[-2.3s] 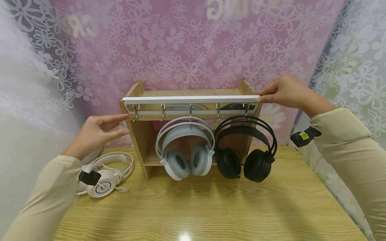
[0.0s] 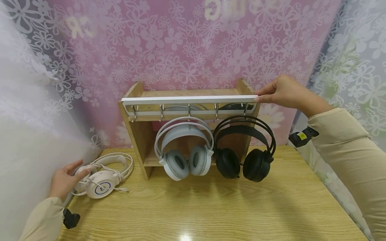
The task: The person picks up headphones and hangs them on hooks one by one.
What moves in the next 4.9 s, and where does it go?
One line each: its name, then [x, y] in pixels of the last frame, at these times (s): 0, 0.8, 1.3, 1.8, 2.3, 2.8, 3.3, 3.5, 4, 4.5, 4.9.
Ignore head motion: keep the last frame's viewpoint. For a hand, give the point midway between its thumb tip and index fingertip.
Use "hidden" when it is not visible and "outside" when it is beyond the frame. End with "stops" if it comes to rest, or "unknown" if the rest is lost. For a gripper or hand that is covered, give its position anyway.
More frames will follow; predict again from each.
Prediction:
left hand: [92, 163] [88, 168] [87, 170] [91, 170] [93, 173] [92, 175] [89, 176] [89, 176] [89, 173] [88, 170] [86, 168]

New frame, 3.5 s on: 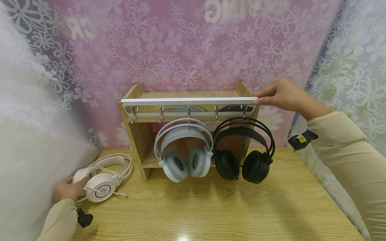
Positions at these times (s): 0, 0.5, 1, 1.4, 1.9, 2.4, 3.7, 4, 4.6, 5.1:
white headphones with wrapped cable: [103, 178] [104, 176] [104, 173] [102, 171] [98, 166] [92, 160] [78, 146] [80, 146] [94, 151] [108, 153]
left hand: [87, 177] [87, 175] [86, 172] [85, 170] [80, 166] [71, 163] [56, 159] [58, 160] [74, 167] [89, 169]

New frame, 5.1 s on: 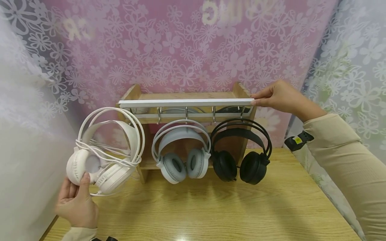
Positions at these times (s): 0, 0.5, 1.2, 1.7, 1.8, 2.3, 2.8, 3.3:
white headphones with wrapped cable: [106, 155] [116, 163] [122, 163] [129, 161] stops
left hand: [86, 171] [96, 176] [106, 176] [120, 175] [122, 175] [122, 175] [121, 175] [120, 177]

